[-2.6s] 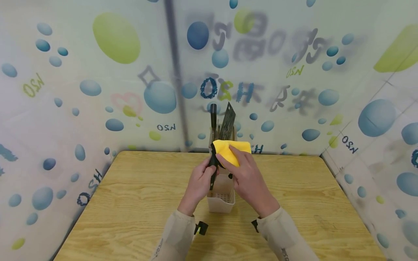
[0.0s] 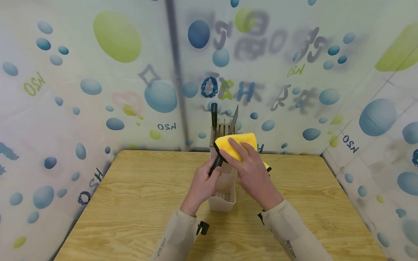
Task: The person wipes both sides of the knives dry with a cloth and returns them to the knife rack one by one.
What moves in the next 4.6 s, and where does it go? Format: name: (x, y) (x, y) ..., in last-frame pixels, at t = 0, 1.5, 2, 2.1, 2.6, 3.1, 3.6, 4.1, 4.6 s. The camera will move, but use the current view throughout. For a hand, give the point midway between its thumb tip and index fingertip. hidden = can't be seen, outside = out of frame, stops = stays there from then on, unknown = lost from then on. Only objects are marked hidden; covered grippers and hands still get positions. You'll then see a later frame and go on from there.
black cleaver with striped blade: (226, 141) (232, 149) (233, 147) (233, 147) (232, 146) (230, 145) (228, 143) (226, 142) (226, 140)
yellow cloth with black trim: (236, 146) (246, 123) (246, 120) (246, 120) (243, 124) (240, 131) (236, 137) (234, 145) (235, 151)
left hand: (219, 161) (220, 175) (221, 174) (221, 174) (220, 172) (219, 170) (218, 168) (216, 166) (215, 165)
right hand: (229, 158) (242, 130) (244, 126) (244, 126) (241, 130) (237, 137) (234, 144) (231, 152) (230, 159)

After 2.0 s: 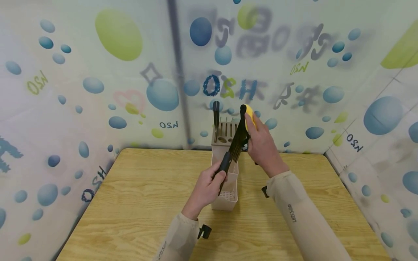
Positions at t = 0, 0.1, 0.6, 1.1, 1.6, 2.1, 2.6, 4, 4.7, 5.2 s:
black cleaver with striped blade: (235, 146) (235, 146) (234, 145) (232, 144) (230, 142) (228, 140) (228, 139) (231, 140) stops
yellow cloth with black trim: (248, 119) (248, 119) (245, 123) (242, 130) (238, 136) (236, 143) (237, 150) (241, 147) (238, 147) (241, 142)
left hand: (223, 173) (223, 172) (222, 171) (221, 169) (220, 167) (218, 165) (217, 164) (222, 161) (222, 166) (223, 162)
right hand: (246, 124) (246, 125) (243, 129) (239, 135) (236, 143) (233, 151) (232, 158) (232, 157) (230, 159) (234, 154)

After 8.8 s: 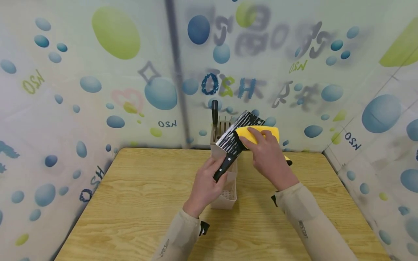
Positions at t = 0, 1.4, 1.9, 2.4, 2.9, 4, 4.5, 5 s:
black cleaver with striped blade: (234, 143) (235, 143) (233, 140) (228, 136) (226, 134) (225, 132) stops
yellow cloth with black trim: (258, 137) (271, 124) (281, 139) (274, 159) (274, 170) (274, 184) stops
left hand: (224, 164) (223, 167) (219, 162) (216, 160) (212, 162) (210, 149) (211, 144) (211, 141)
right hand: (245, 143) (265, 127) (272, 142) (267, 161) (265, 170) (257, 176) (243, 169) (232, 169)

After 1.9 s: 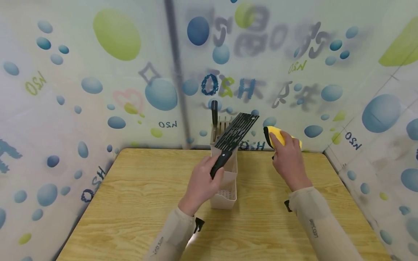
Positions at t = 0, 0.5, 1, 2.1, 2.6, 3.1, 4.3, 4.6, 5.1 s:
black cleaver with striped blade: (233, 140) (228, 136) (226, 134) (224, 132) (224, 132) (226, 130) (227, 125) (229, 124) (230, 121)
yellow cloth with black trim: (280, 138) (274, 159) (274, 170) (274, 184) stops
left hand: (219, 162) (216, 160) (211, 161) (209, 149) (211, 144) (210, 141) (211, 132) (216, 131) (221, 126)
right hand: (272, 142) (267, 161) (265, 170) (257, 176) (243, 169) (232, 169) (227, 175) stops

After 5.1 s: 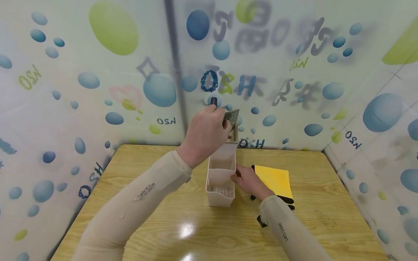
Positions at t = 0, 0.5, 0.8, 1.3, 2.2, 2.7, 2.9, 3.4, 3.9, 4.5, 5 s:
black cleaver with striped blade: (229, 120) (230, 119) (230, 119) (232, 118) (233, 116) stops
left hand: (220, 124) (224, 120) (227, 119) (230, 115) (233, 110) (234, 108) (234, 107) (235, 107) (237, 102) (237, 102) (238, 105)

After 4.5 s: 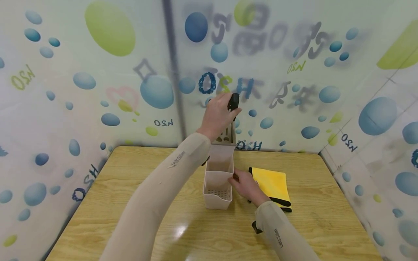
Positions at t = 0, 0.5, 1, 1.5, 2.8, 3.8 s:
left hand: (235, 104) (236, 107) (236, 111) (235, 114) (234, 116) (233, 117)

